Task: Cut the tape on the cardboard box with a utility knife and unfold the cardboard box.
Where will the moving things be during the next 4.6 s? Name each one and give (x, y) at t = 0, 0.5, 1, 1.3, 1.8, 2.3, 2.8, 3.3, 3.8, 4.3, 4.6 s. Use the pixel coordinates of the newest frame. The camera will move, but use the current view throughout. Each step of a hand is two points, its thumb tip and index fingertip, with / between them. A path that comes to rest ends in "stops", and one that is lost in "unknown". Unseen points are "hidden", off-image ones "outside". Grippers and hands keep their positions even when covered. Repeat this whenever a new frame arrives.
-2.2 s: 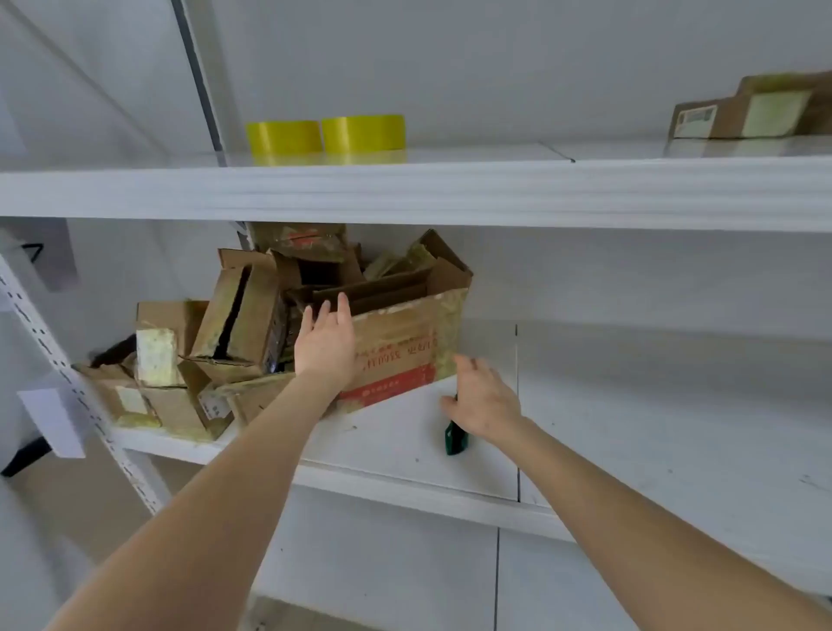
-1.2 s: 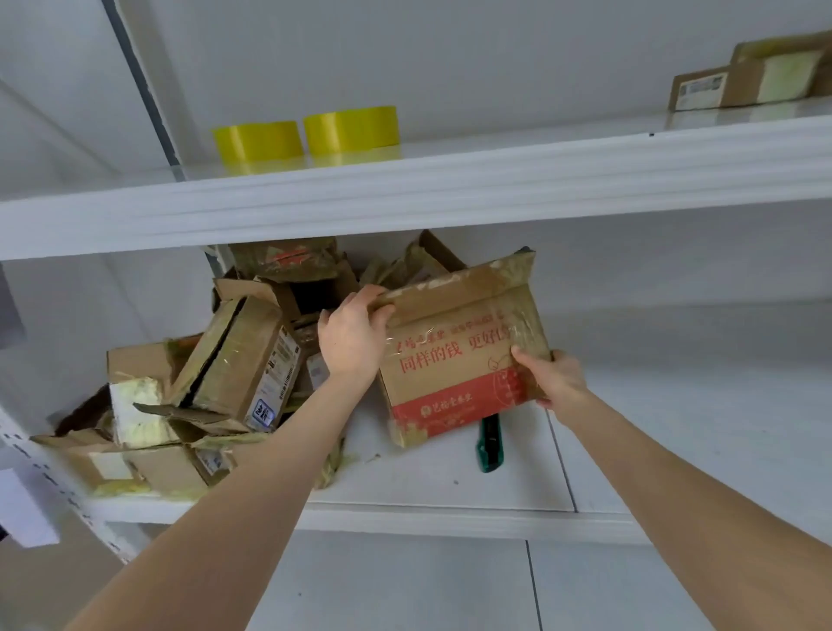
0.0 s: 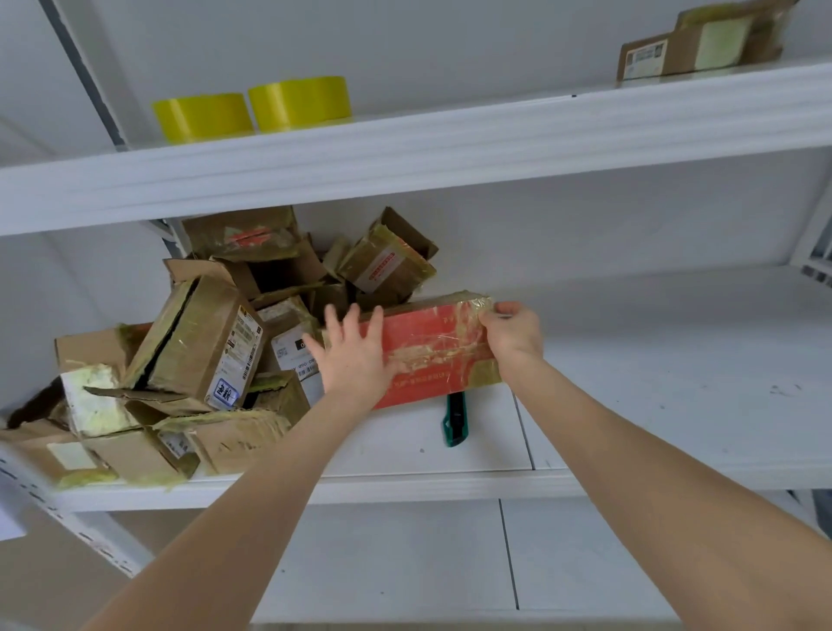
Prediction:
red and brown cardboard box: (422, 349) (404, 326) (407, 321) (412, 328) (412, 342) (409, 348) (408, 344) stops
green and black utility knife: (455, 416) (455, 416) (478, 396) (535, 352) (516, 359) (520, 372) (514, 349) (507, 356) (522, 355) (524, 358) (519, 375)
left hand: (411, 362)/(375, 299) (420, 369)/(404, 288) (418, 369)/(399, 284) (424, 375)/(408, 287) (428, 384)/(415, 301) (418, 391)/(408, 309) (417, 393)/(413, 303) (428, 381)/(405, 296) (433, 385)/(405, 297) (432, 385)/(411, 300) (429, 388)/(413, 301)
right hand: (486, 306)/(492, 305) (479, 385)/(484, 392) (465, 398)/(480, 408) (525, 364)/(527, 355) (516, 358)/(509, 366) (517, 367)/(507, 366) (511, 345)/(504, 344) (505, 349)/(498, 357) (524, 367)/(514, 346) (525, 366)/(519, 340) (523, 386)/(518, 362)

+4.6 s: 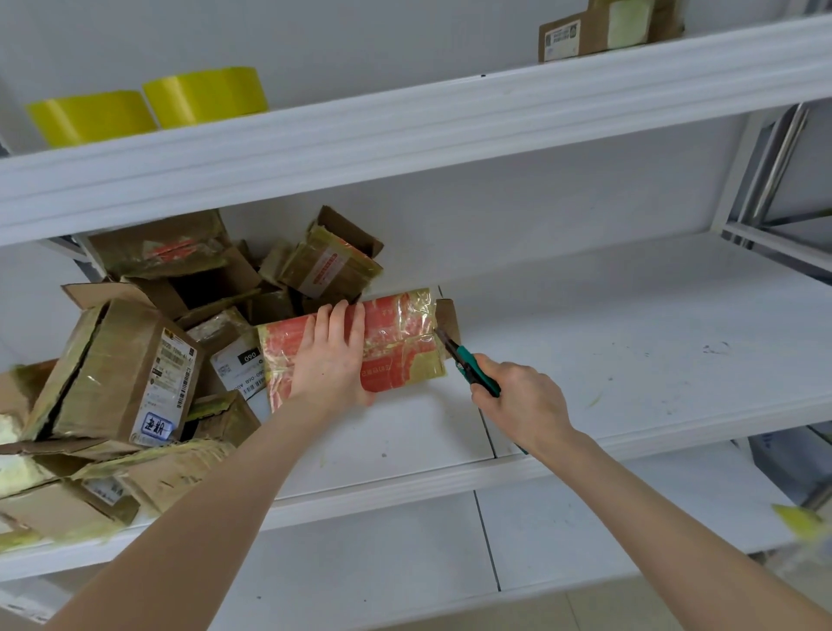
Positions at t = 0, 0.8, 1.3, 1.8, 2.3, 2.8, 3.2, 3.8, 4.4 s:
red and brown cardboard box: (354, 346) (376, 340) (351, 313) (352, 316) (368, 313) stops
green and black utility knife: (471, 367) (462, 360) (422, 273) (414, 272) (434, 302) (412, 327) (408, 329) (407, 329) (405, 348)
left hand: (384, 391)/(356, 303) (408, 328)/(381, 286) (353, 272)/(304, 236) (342, 330)/(300, 304) (345, 274)/(347, 254) (354, 271)/(349, 260) (349, 269)/(344, 260) (346, 281)/(345, 259) (351, 285)/(349, 265)
right hand: (476, 378)/(469, 353) (458, 354)/(460, 364) (421, 264)/(426, 266) (411, 275)/(416, 275) (431, 294)/(437, 298) (413, 343)/(417, 320) (408, 345)/(412, 322) (405, 344)/(415, 329) (401, 365)/(414, 355)

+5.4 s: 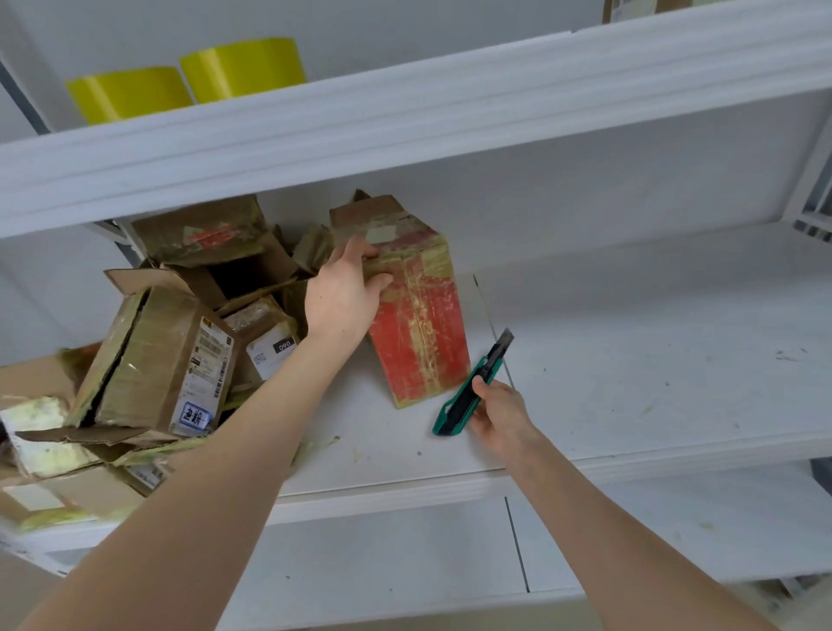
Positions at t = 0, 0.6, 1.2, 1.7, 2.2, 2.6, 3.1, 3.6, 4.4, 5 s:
red and brown cardboard box: (410, 306) (428, 295) (394, 362) (393, 373) (395, 334) (404, 344) (400, 346) (395, 362) (387, 335) (387, 356)
green and black utility knife: (473, 385) (557, 309) (501, 322) (499, 408) (514, 320) (522, 329) (509, 350) (494, 390) (512, 337) (542, 394)
left hand: (387, 270)/(370, 249) (363, 273)/(325, 276) (396, 408)/(350, 316) (363, 372)/(302, 348) (348, 309)/(301, 278) (366, 335)/(321, 289) (428, 379)/(392, 293) (365, 369)/(293, 360) (458, 369)/(443, 245) (466, 394)/(449, 289)
right hand: (469, 381)/(468, 385) (547, 305)/(548, 306) (491, 305)/(491, 305) (495, 393)/(495, 391) (512, 310)/(504, 308) (518, 319)/(502, 318) (507, 342)/(496, 338) (493, 381)/(482, 386) (514, 325)/(491, 317) (523, 363)/(517, 370)

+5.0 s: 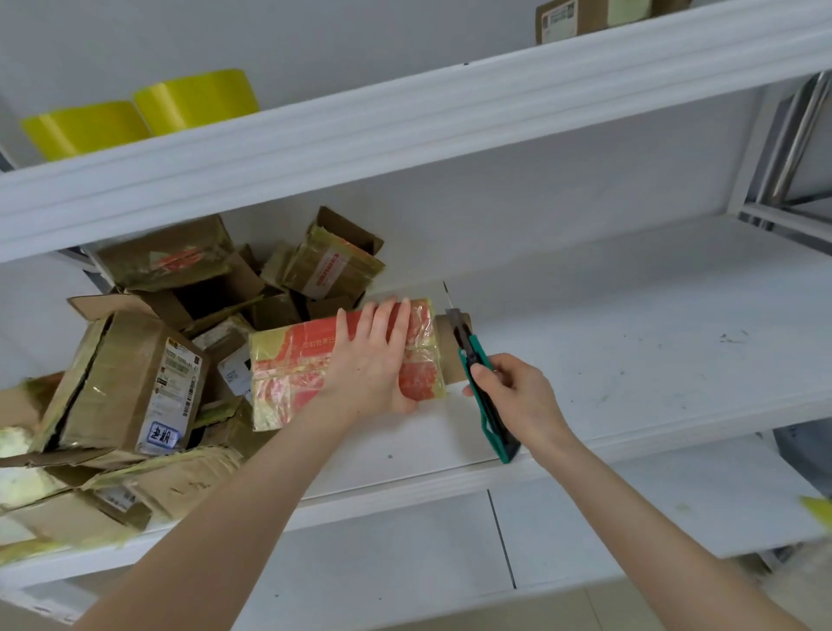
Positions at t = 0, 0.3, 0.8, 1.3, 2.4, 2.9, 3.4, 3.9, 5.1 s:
red and brown cardboard box: (348, 364) (349, 363) (348, 359) (346, 353) (380, 376) (370, 361) (396, 377) (390, 367) (401, 381)
green and black utility knife: (484, 388) (487, 384) (495, 407) (515, 436) (487, 379) stops
left hand: (428, 395)/(405, 296) (424, 395)/(404, 299) (425, 396)/(407, 299) (419, 391)/(399, 295) (400, 370)/(384, 305) (387, 341)/(380, 284) (406, 325)/(393, 332) (362, 298)/(362, 299) (320, 428)/(338, 386)
right hand: (476, 361)/(472, 368) (475, 366)/(466, 340) (477, 388)/(463, 366) (493, 410)/(477, 397) (400, 370)/(411, 385) (394, 362)/(405, 374) (411, 353)/(430, 370) (447, 386)/(449, 372) (491, 361)/(478, 345)

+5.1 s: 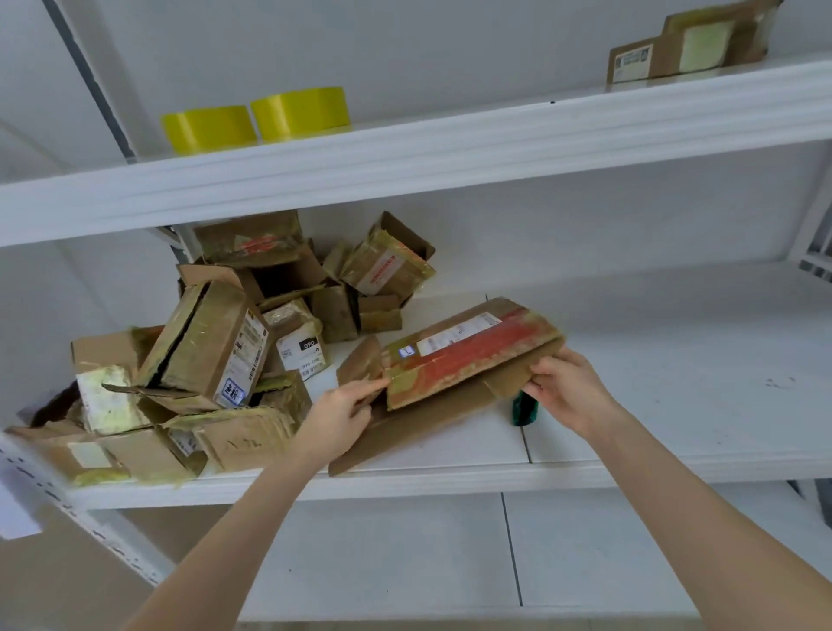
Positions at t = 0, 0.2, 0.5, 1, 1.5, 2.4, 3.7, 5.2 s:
red and brown cardboard box: (445, 375) (437, 390) (428, 371) (423, 377) (428, 417) (438, 433) (427, 413) (735, 315)
green and black utility knife: (525, 406) (525, 406) (525, 406) (550, 381) stops
left hand: (366, 406)/(386, 372) (374, 421)/(393, 388) (413, 419)/(415, 368) (403, 402)/(417, 374) (410, 413)/(408, 403) (424, 390)/(411, 366) (411, 411)/(392, 395) (754, 313)/(727, 292)
right hand: (531, 368)/(521, 351) (568, 352)/(542, 364) (543, 339)/(528, 342) (553, 408)/(538, 394) (448, 385)/(455, 357) (431, 388)/(446, 362) (501, 431)/(526, 394) (826, 356)/(787, 319)

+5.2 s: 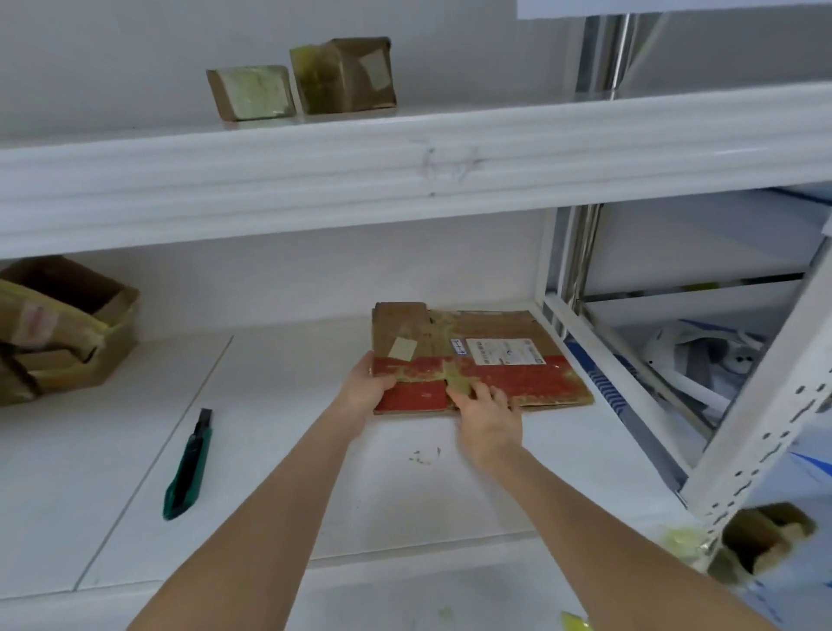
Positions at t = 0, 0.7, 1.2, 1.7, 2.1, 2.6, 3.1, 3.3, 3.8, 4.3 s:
brown cardboard box with shipping label: outside outside outside outside outside outside outside outside (22, 422) (42, 426)
left hand: (398, 380)/(389, 354) (260, 456)/(250, 415) outside outside outside outside outside outside outside outside
right hand: (472, 424)/(451, 381) (291, 425)/(298, 390) outside/(12, 470) outside outside outside outside outside outside (44, 423)/(75, 425)

